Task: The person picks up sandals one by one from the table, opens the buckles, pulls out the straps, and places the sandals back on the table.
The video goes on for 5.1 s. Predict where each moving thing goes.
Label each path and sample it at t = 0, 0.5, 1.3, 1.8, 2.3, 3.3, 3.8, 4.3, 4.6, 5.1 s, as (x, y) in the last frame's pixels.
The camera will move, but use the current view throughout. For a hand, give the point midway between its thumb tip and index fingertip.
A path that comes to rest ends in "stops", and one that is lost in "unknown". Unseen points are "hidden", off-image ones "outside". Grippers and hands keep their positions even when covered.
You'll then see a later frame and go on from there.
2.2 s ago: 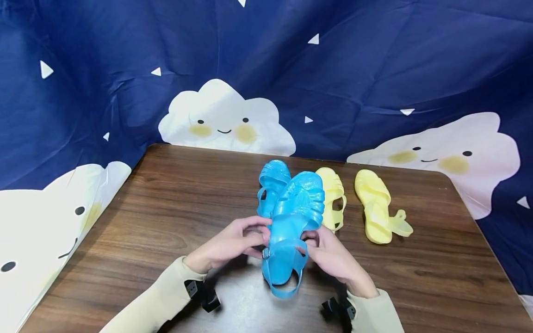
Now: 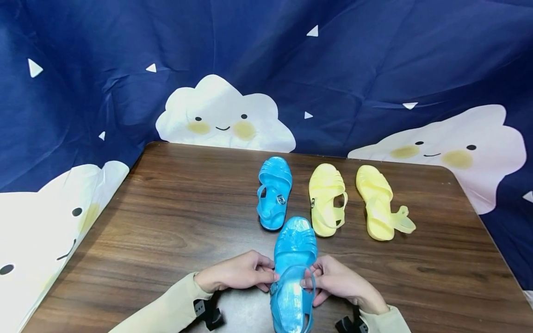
left hand: (285, 273) (284, 275) (279, 284) (280, 291) (280, 291) (281, 292) stops
right hand: (310, 284) (310, 285) (321, 260) (296, 263) (281, 283) (285, 291) stops

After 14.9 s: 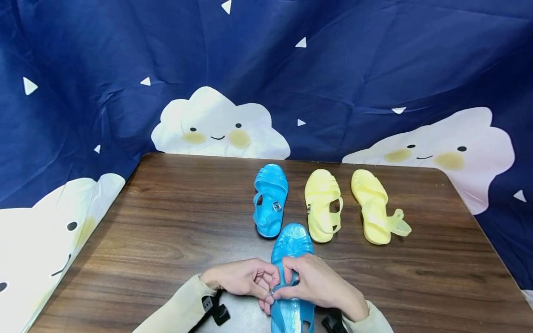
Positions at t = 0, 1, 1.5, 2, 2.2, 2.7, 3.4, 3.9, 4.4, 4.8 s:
left hand: (278, 295) (276, 294) (277, 294) (278, 291) (279, 290) (278, 288) (280, 267) (283, 271) (286, 270) (281, 270)
right hand: (288, 289) (303, 268) (295, 281) (286, 291) (285, 287) (290, 278) (318, 246) (315, 269) stops

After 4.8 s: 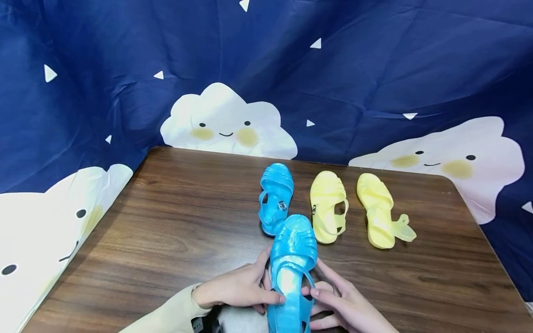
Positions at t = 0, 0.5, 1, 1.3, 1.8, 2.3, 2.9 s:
blue jelly sandal: (291, 275) (274, 255) (236, 234) (224, 221) (223, 210) (228, 203) hidden
left hand: (285, 268) (265, 249) (231, 227) (222, 215) (222, 203) (227, 196) unknown
right hand: (320, 273) (299, 251) (260, 232) (244, 225) (236, 220) (237, 208) unknown

